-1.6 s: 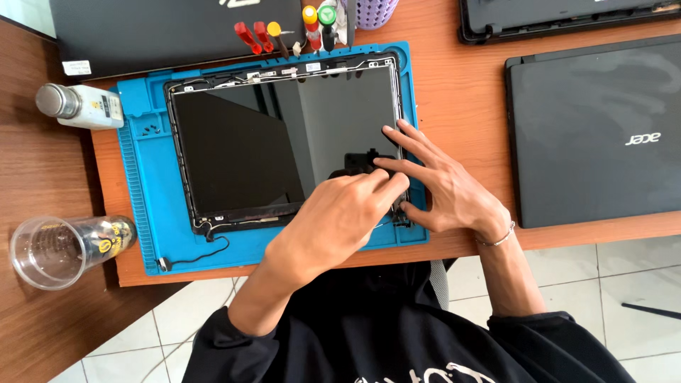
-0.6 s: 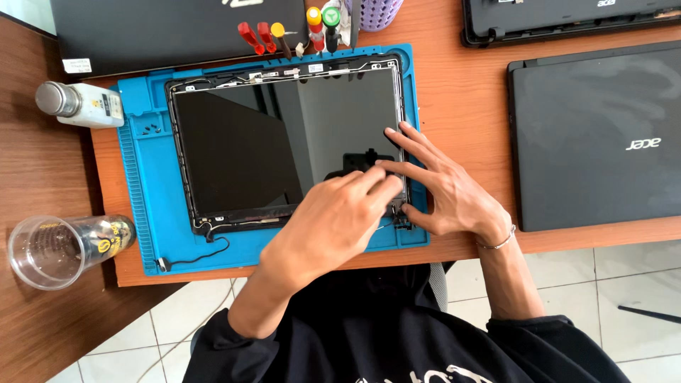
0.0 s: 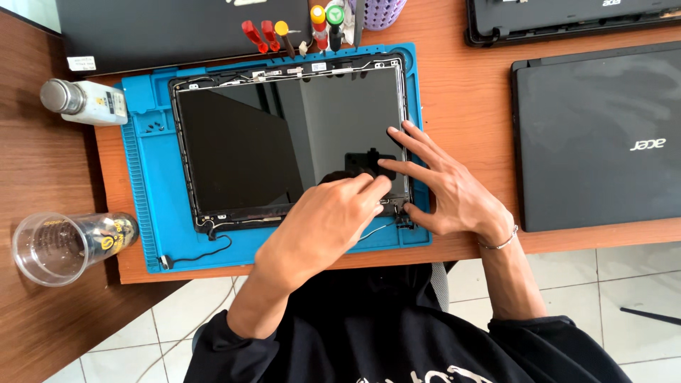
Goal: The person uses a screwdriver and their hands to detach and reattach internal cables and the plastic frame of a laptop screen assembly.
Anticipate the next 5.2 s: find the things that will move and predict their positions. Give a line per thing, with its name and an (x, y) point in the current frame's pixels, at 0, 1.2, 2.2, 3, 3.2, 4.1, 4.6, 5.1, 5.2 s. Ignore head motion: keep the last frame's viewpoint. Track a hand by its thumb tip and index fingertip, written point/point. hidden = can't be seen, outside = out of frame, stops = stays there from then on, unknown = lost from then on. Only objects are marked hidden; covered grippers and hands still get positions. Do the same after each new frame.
lime-green precision screwdriver: hidden (316, 203) (156, 184) (151, 184) (151, 183) (231, 193) (346, 198) (392, 188) (394, 188)
left hand: (382, 212)/(379, 193) (318, 208)/(311, 200) (159, 188)/(149, 183) (155, 186)/(146, 183) (155, 187)/(146, 182) (235, 197)/(229, 185) (361, 204)/(353, 190) (411, 197)/(392, 188) (412, 195)/(392, 188)
right hand: (412, 207)/(381, 164) (396, 203)/(375, 161) (182, 146)/(163, 130) (170, 143)/(158, 139) (168, 141)/(160, 137) (301, 159)/(289, 138) (427, 200)/(400, 159) (417, 206)/(402, 160) (416, 205)/(402, 159)

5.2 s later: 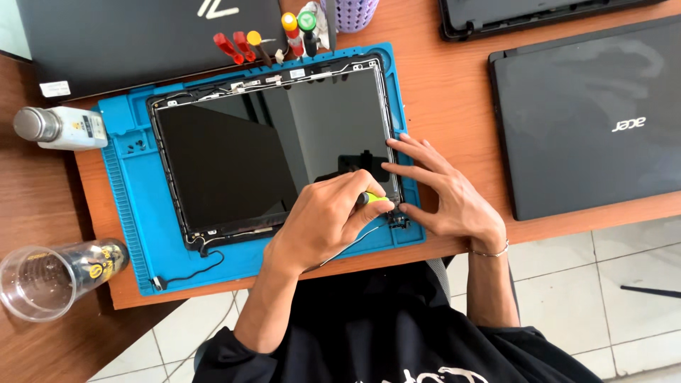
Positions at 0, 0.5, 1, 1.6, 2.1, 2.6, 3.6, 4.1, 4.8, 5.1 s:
left hand: (392, 205)/(372, 199) (398, 208)/(376, 200) (403, 210)/(379, 201) (422, 228)/(405, 213) (425, 227)/(421, 225) (416, 215)/(417, 225) (414, 208)/(416, 222) (411, 226)/(422, 214) (412, 223)/(412, 208) (413, 210)/(408, 201)
right hand: (401, 211)/(383, 167) (403, 213)/(383, 168) (401, 211)/(384, 167) (402, 215)/(383, 166) (416, 216)/(385, 168) (407, 214)/(387, 165) (402, 215)/(386, 165) (419, 213)/(387, 167) (412, 209)/(387, 167) (412, 204)/(389, 167)

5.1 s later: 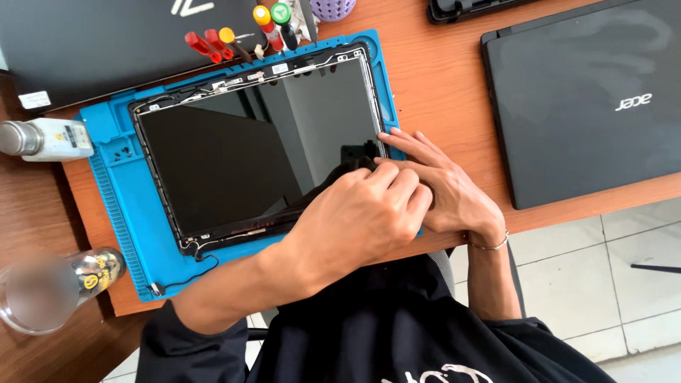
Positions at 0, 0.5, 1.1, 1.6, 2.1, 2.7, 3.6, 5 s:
left hand: (403, 205)/(396, 196) (417, 202)/(417, 189) (406, 201)/(404, 194) (431, 230)/(449, 186) (399, 199)/(401, 189) (380, 199)/(383, 189) (385, 216)/(386, 206) (367, 206)/(343, 204)
right hand: (405, 198)/(379, 162) (398, 204)/(382, 159) (405, 201)/(376, 162) (395, 224)/(376, 162) (408, 199)/(377, 162) (401, 204)/(381, 160) (412, 205)/(376, 165) (406, 212)/(373, 168)

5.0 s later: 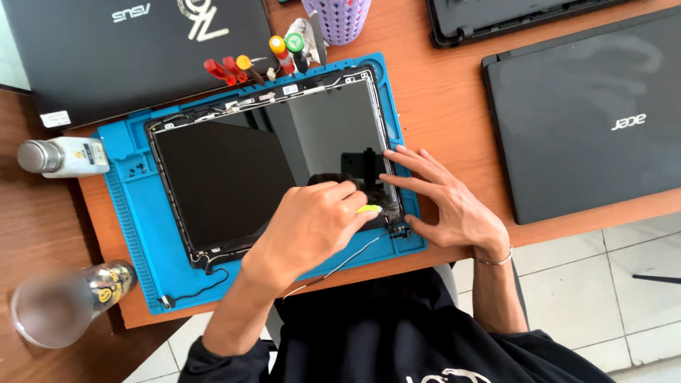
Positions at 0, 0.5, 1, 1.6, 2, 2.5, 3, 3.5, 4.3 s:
lime-green precision screwdriver: (368, 210) (330, 204) (230, 219) (176, 230) (144, 227) (146, 218) (135, 216) stops
left hand: (374, 216)/(351, 214) (329, 209)/(326, 198) (230, 226)/(220, 214) (178, 235)/(171, 227) (139, 230)/(145, 226) (143, 232)/(161, 229) (142, 227)/(158, 221) (144, 221)/(162, 216) (136, 222)/(160, 212)
right hand: (412, 221)/(380, 179) (393, 216)/(373, 176) (288, 215)/(278, 196) (220, 209)/(217, 202) (161, 180)/(154, 173) (154, 175)/(138, 165) (256, 167)/(248, 146) (378, 155)/(386, 119) (391, 144)/(401, 111)

